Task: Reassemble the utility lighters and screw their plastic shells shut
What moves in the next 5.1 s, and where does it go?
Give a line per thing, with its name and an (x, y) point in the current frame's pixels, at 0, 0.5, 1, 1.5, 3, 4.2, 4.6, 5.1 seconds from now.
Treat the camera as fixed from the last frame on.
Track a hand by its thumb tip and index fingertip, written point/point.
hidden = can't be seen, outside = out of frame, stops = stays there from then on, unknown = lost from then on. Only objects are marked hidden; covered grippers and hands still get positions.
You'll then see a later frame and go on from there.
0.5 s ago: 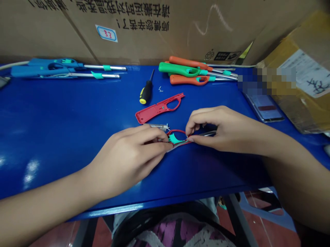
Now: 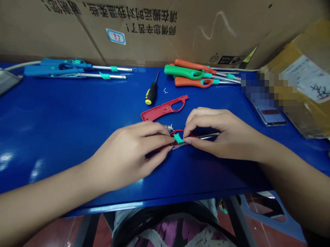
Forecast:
red lighter body with metal nozzle: (178, 141) (172, 142) (175, 140) (177, 138) (178, 134) stops
clear lighter fuel tank: (166, 128) (158, 127) (159, 127) (156, 127) (162, 140) stops
left hand: (168, 147)/(176, 144) (152, 133)/(156, 127) (156, 129)/(157, 126) (162, 129)/(162, 127) (168, 143)/(168, 139) (170, 144)/(177, 135) stops
right hand: (187, 140)/(187, 141) (180, 144)/(177, 148) (183, 143)/(184, 146) (182, 140)/(185, 143) (180, 144)/(180, 144) (184, 138)/(183, 141) stops

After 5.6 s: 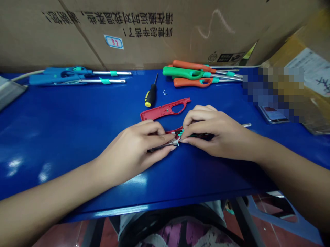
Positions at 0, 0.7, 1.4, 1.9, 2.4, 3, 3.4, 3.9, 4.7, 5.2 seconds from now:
left hand: (172, 149)/(178, 140) (173, 149)/(178, 142) (172, 149)/(179, 140) (173, 149)/(179, 142) (172, 148)/(179, 141) (173, 150)/(180, 142) (174, 148)/(178, 134) (168, 145)/(180, 122) (162, 146)/(172, 130) (166, 146)/(175, 130)
right hand: (185, 138)/(185, 144) (185, 139)/(185, 145) (186, 138)/(186, 144) (185, 139)/(184, 145) (185, 139)/(185, 143) (185, 140)/(185, 145) (182, 146)/(183, 136) (180, 142)/(171, 142) (178, 142)/(173, 141) (174, 141)/(170, 141)

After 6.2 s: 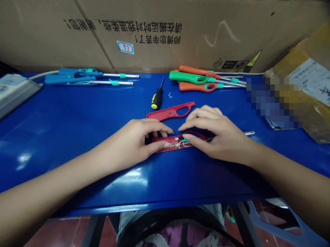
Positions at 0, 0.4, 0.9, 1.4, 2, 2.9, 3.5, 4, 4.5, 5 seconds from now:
red lighter body with metal nozzle: (183, 142) (186, 140) (186, 141) (185, 141) (185, 141) (183, 139) (183, 139) (182, 139) (183, 139) (184, 134)
clear lighter fuel tank: (168, 145) (171, 146) (172, 145) (172, 145) (172, 146) (169, 144) (169, 144) (169, 144) (164, 145) (169, 138)
left hand: (172, 142)/(174, 135) (174, 145)/(178, 141) (175, 146)/(179, 143) (175, 146)/(176, 144) (174, 146)/(176, 144) (172, 145)/(174, 144) (170, 146)/(172, 145) (171, 145)/(173, 145) (170, 146)/(172, 144) (171, 141)/(173, 138)
right hand: (187, 136)/(180, 134) (203, 136)/(206, 136) (198, 142)/(202, 143) (194, 140)/(195, 140) (190, 146)/(193, 142) (196, 144)/(195, 144) (195, 142)/(192, 143) (202, 137)/(198, 138) (208, 136)/(205, 137) (209, 133)/(211, 135)

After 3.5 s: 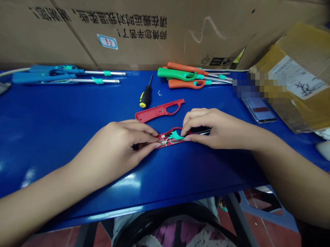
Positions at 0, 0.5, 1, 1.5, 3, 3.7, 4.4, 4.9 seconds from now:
red lighter body with metal nozzle: (173, 138) (172, 138) (173, 138) (173, 133) (173, 136) (173, 136) (173, 131) (172, 129)
red plastic shell cover: (159, 110) (159, 110) (159, 110) (159, 110) (170, 125) (169, 132) (169, 128) (170, 129)
left hand: (160, 146)/(162, 145) (160, 145)/(163, 144) (159, 146)/(162, 144) (160, 140)/(163, 137) (151, 133)/(158, 119) (156, 142)/(157, 134) (158, 138)/(159, 128) (160, 137)/(163, 133)
right hand: (185, 139)/(182, 141) (192, 134)/(188, 136) (198, 133)/(194, 134) (199, 130)/(201, 132) (183, 132)/(177, 118) (180, 138)/(173, 126) (181, 135)/(170, 125) (181, 130)/(175, 129)

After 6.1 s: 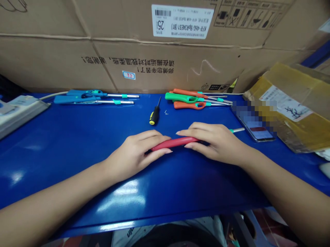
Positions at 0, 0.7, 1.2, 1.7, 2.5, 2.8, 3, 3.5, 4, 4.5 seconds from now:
red lighter body with metal nozzle: (179, 141) (177, 130) (177, 132) (180, 137) (181, 149) (181, 149) (181, 150) (172, 150) stops
red plastic shell cover: (176, 144) (173, 132) (174, 134) hidden hidden hidden hidden hidden hidden hidden
small silver screw: hidden hidden hidden hidden hidden hidden (166, 113) (166, 135) (165, 141) (165, 140)
left hand: (167, 152)/(173, 142) (161, 133)/(160, 123) (162, 134)/(162, 135) (165, 147)/(167, 134) (164, 159)/(171, 145) (166, 162)/(170, 148) (166, 161)/(170, 148) (165, 144)/(164, 141) (164, 144)/(165, 145) (164, 141)/(165, 145)
right hand: (187, 145)/(178, 135) (196, 135)/(192, 136) (193, 133)/(196, 135) (199, 134)/(198, 134) (175, 119)/(173, 113) (167, 115)/(166, 114) (167, 114)/(167, 116) (168, 133)/(170, 136) (168, 139)/(169, 143) (166, 141)/(164, 141)

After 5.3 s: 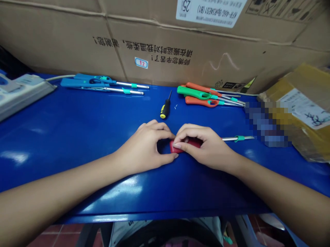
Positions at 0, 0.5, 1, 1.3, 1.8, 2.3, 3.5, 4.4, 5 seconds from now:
red lighter body with metal nozzle: (191, 145) (191, 145) (190, 145) (190, 145) (190, 145) (190, 145) (197, 150) stops
black and yellow screwdriver: (166, 108) (166, 108) (166, 108) (166, 108) (166, 107) (168, 102) (221, 119) (199, 120) (204, 126)
left hand: (177, 154)/(176, 147) (178, 155)/(176, 148) (177, 155)/(177, 146) (169, 135)/(170, 128) (164, 119)/(169, 114) (164, 108)/(170, 102) (182, 160)/(187, 148) (184, 162)/(186, 150) (184, 162)/(185, 150)
right hand: (177, 144)/(177, 150) (175, 145)/(174, 151) (178, 140)/(175, 142) (185, 133)/(180, 135) (179, 139)/(173, 141) (190, 127)/(182, 109) (219, 127)/(219, 114) (195, 131)/(188, 98) (211, 128)/(196, 99)

